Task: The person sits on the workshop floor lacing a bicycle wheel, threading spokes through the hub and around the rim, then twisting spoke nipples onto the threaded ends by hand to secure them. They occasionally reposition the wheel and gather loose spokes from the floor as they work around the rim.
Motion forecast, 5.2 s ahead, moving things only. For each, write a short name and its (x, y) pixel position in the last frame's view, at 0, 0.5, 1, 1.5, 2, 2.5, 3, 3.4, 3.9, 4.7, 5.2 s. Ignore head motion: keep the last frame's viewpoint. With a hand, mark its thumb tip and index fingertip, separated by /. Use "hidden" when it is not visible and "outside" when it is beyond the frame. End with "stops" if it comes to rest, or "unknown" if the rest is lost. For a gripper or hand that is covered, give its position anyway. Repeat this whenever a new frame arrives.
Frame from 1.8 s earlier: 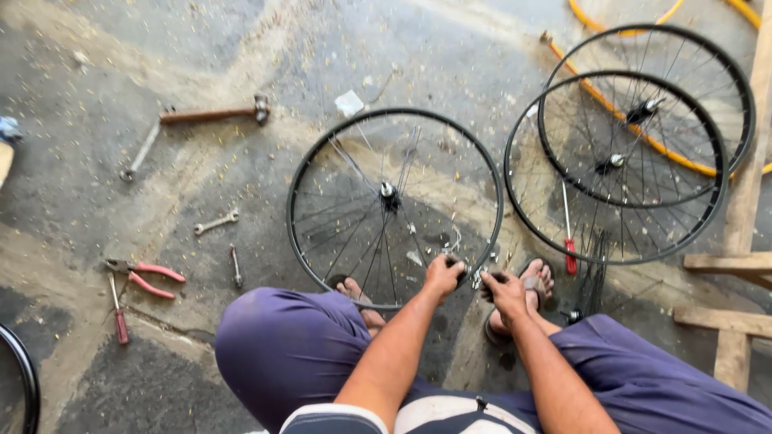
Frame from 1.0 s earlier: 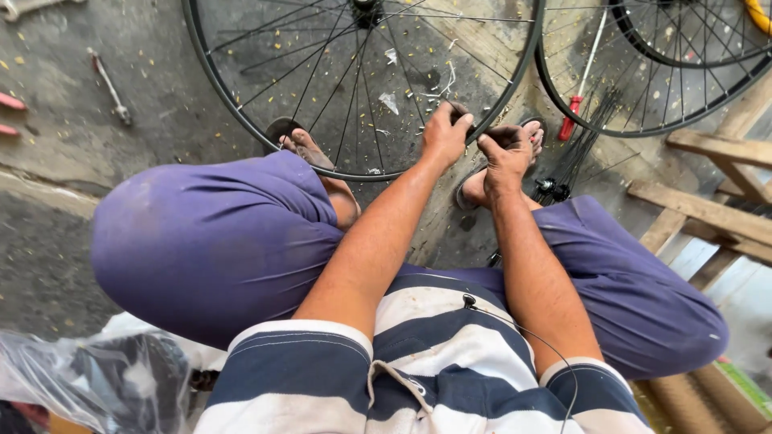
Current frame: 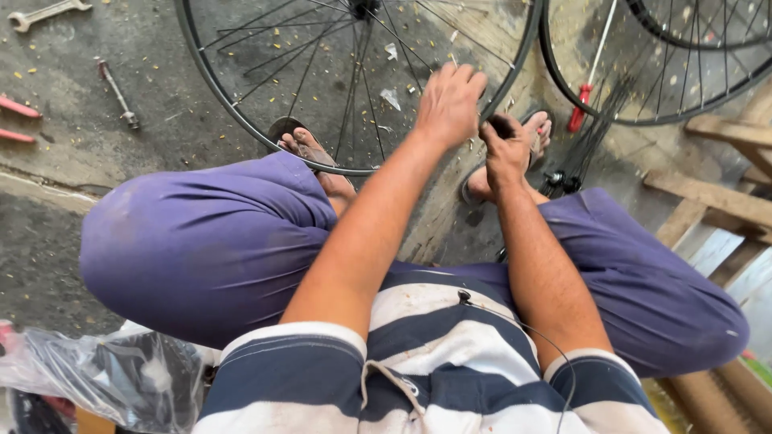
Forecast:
black bicycle wheel being laced: (362, 10) (354, 4) (353, 3) (353, 3) (352, 1) (350, 3) outside outside (359, 8) (371, 37) (369, 39)
left hand: (480, 107)/(475, 89) (470, 114)/(476, 102) (465, 111)/(475, 99) (465, 114)/(478, 99) (465, 116)/(477, 102) (466, 112)/(472, 102) (471, 102)/(471, 87) (434, 102)/(425, 104) (459, 111)/(451, 107) (472, 114)/(462, 111) (471, 113)/(460, 112)
right hand: (482, 123)/(488, 113) (483, 130)/(485, 116) (458, 170)/(459, 148) (465, 151)/(462, 149) (452, 156)/(454, 153) (456, 147)/(462, 144) (466, 125)/(472, 123) (466, 118)/(471, 116) (466, 139)/(465, 129) (482, 135)/(499, 128) (478, 138)/(494, 130)

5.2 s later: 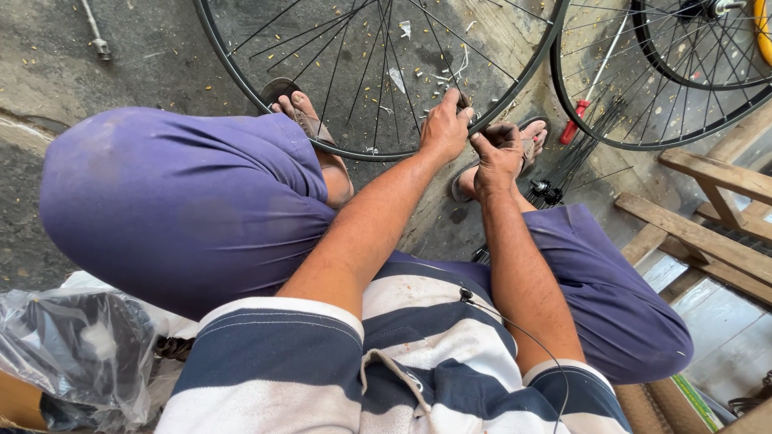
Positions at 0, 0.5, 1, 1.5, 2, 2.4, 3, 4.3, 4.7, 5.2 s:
black bicycle wheel being laced: (380, 12) (380, 8) outside outside outside outside outside outside outside outside
left hand: (472, 109)/(460, 106) (470, 104)/(461, 103) (472, 124)/(487, 105) (472, 114)/(489, 93) (475, 118)/(485, 96) (462, 106)/(476, 96) (457, 108)/(463, 94) (463, 100)/(475, 73) outside outside
right hand: (474, 135)/(491, 130) (474, 129)/(481, 124) (478, 124)/(484, 120) (475, 126)/(484, 120) (467, 130)/(481, 119) (477, 167)/(487, 146) (436, 186)/(447, 160) (433, 165)/(442, 141) (437, 149)/(449, 123) (450, 131)/(467, 96)

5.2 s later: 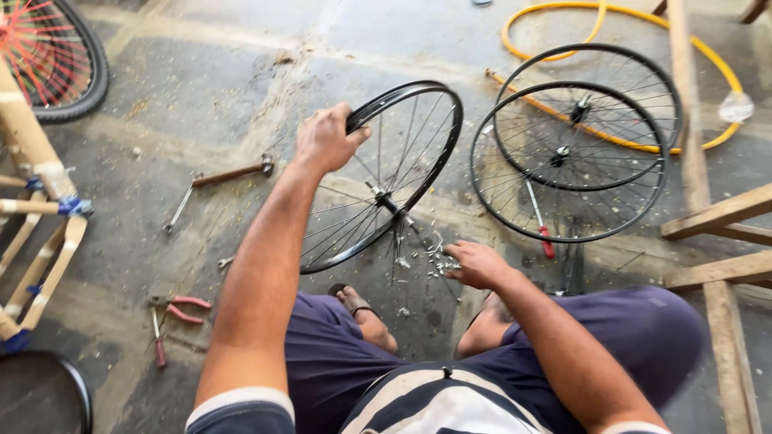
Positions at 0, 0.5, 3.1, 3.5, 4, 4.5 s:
black bicycle wheel being laced: (376, 187) (367, 186) (388, 201) (383, 193) (398, 175) (402, 218)
left hand: (369, 130)/(349, 128) (339, 137)/(316, 135) (369, 170)/(362, 160) (385, 230)/(379, 210) (395, 208)/(390, 188) (390, 220)/(385, 214)
right hand: (447, 275)/(445, 251) (418, 280)/(414, 259) (398, 220)/(390, 202) (394, 218)/(393, 210) (408, 199)/(410, 186) (450, 209)/(456, 206)

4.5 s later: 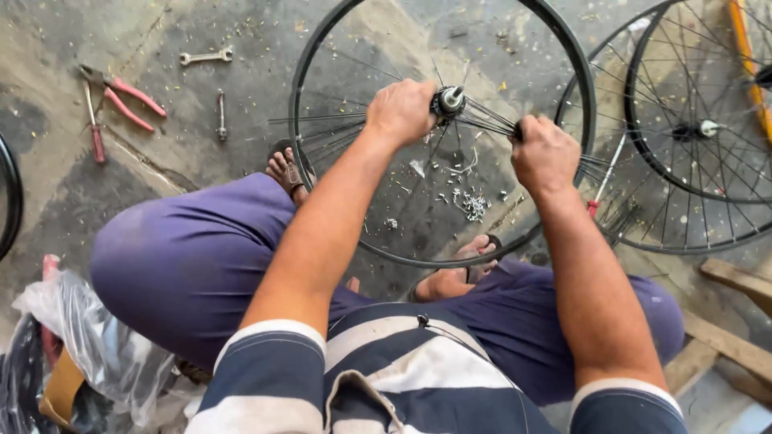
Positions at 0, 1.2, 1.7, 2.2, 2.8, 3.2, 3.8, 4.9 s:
black bicycle wheel being laced: (445, 115) (416, 86) (419, 70) (421, 82) (421, 92) stops
left hand: (429, 112)/(425, 99) (412, 119)/(392, 101) (411, 151)/(395, 139) (424, 131)/(413, 129) (383, 91)/(364, 72) (430, 123)/(428, 126) (433, 134)/(418, 122) (416, 132)/(413, 130)
right hand: (510, 132)/(521, 133) (418, 170)/(423, 170) (415, 159)/(415, 164) (423, 171)/(416, 180) (421, 172)/(417, 178) (433, 165)/(434, 167) (438, 113)/(443, 112) (428, 127)/(430, 118)

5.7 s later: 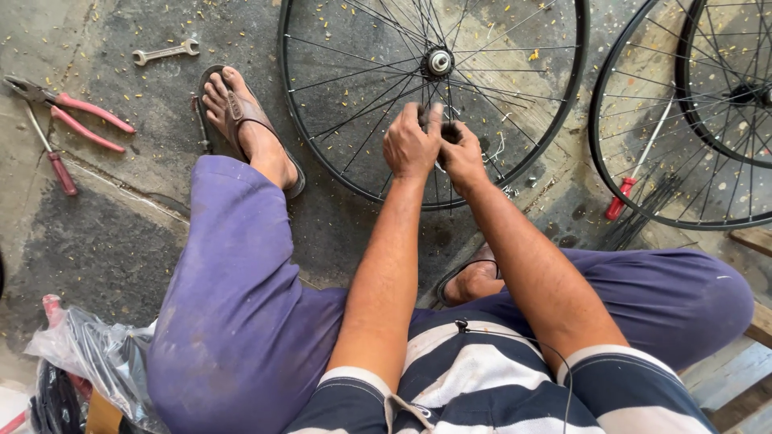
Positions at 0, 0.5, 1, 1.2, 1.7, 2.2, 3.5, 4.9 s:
black bicycle wheel being laced: (435, 65) (432, 64) (427, 127) (428, 131) (424, 131) (413, 117) (395, 37) (384, 39)
left hand: (435, 101)/(422, 108) (450, 128)/(440, 122) (447, 131)/(431, 126) (448, 130)/(434, 122) (441, 131)/(429, 128) (436, 130)/(420, 117) (417, 146)/(406, 147) (436, 131)/(418, 122)
right hand: (430, 130)/(431, 128) (492, 162)/(519, 162) (522, 162)/(534, 160) (525, 161)/(534, 158) (522, 162)/(531, 156) (522, 150)/(532, 138) (443, 192)/(449, 153) (516, 171)/(536, 161)

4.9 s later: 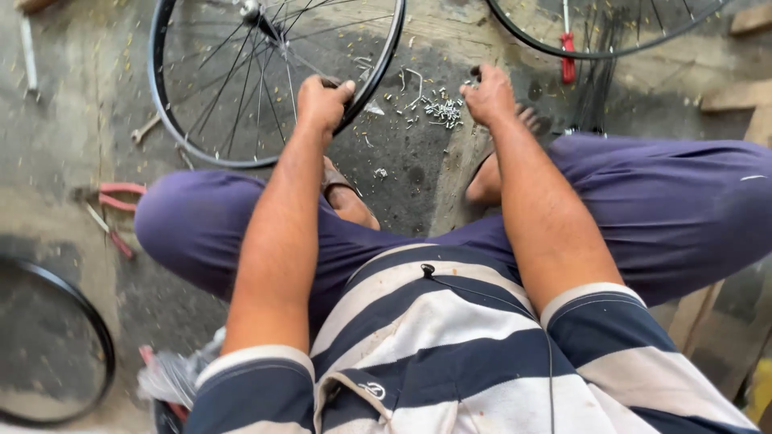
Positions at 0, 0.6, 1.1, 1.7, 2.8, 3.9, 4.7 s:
black bicycle wheel being laced: (273, 30) (276, 34) (254, 43) (261, 38) (272, 33) (274, 25) (274, 26)
handful of silver spoke nipples: (444, 111) (444, 111) (427, 107) (440, 122) outside (402, 43) (390, 48)
left hand: (355, 82)/(341, 85) (370, 105)/(357, 107) (356, 111)/(344, 113) (362, 100)/(351, 102) (371, 88)/(360, 92) (387, 81)/(387, 79) (395, 88)/(396, 92)
right hand: (457, 88)/(472, 71) (436, 142)/(475, 105) (414, 143)/(411, 111) (439, 136)/(438, 130) outside (472, 29)/(406, 36) (457, 37)/(396, 41)

